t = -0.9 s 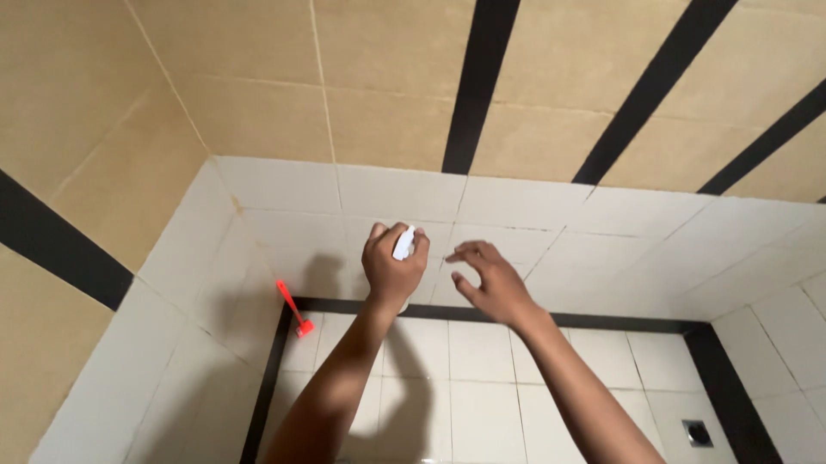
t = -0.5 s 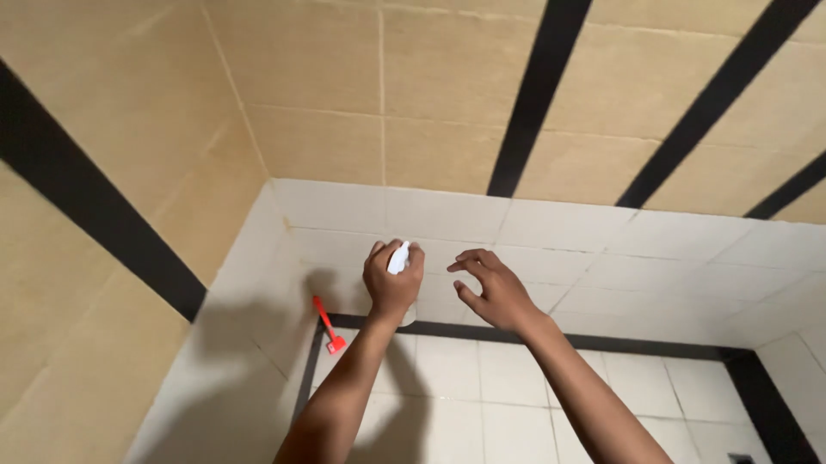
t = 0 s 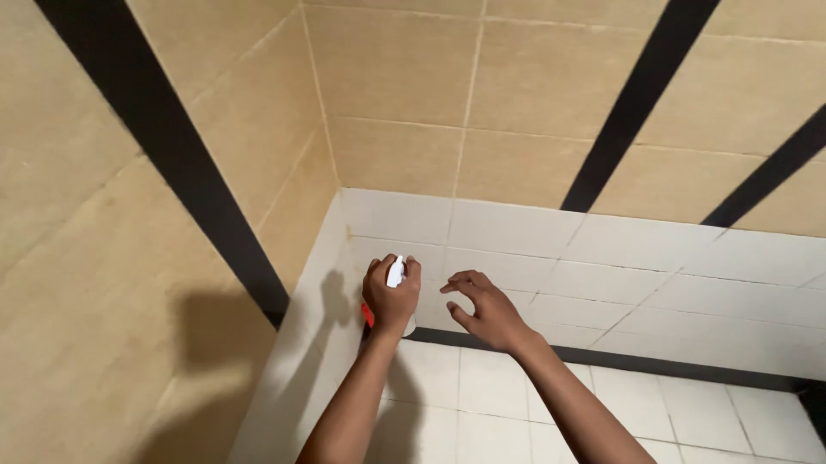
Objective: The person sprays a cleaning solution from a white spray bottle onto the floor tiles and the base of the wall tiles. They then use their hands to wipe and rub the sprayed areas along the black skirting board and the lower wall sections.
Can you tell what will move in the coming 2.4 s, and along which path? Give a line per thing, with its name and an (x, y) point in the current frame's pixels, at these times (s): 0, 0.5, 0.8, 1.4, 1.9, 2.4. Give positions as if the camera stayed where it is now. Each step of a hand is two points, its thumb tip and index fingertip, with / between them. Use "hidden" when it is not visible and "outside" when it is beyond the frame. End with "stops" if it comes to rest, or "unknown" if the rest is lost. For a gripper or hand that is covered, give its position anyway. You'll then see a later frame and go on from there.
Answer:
white spray bottle: (396, 278) (404, 283) (450, 282) (540, 309) (561, 331) (521, 323)
left hand: (411, 257)/(404, 273) (419, 271)/(413, 278) (463, 268)/(458, 271) (533, 320)/(526, 283) (536, 313)/(528, 290) (503, 304)/(499, 289)
right hand: (451, 307)/(443, 291) (429, 309)/(427, 289) (429, 326)/(450, 269) (526, 313)/(534, 285) (549, 331)/(551, 315) (515, 330)/(514, 301)

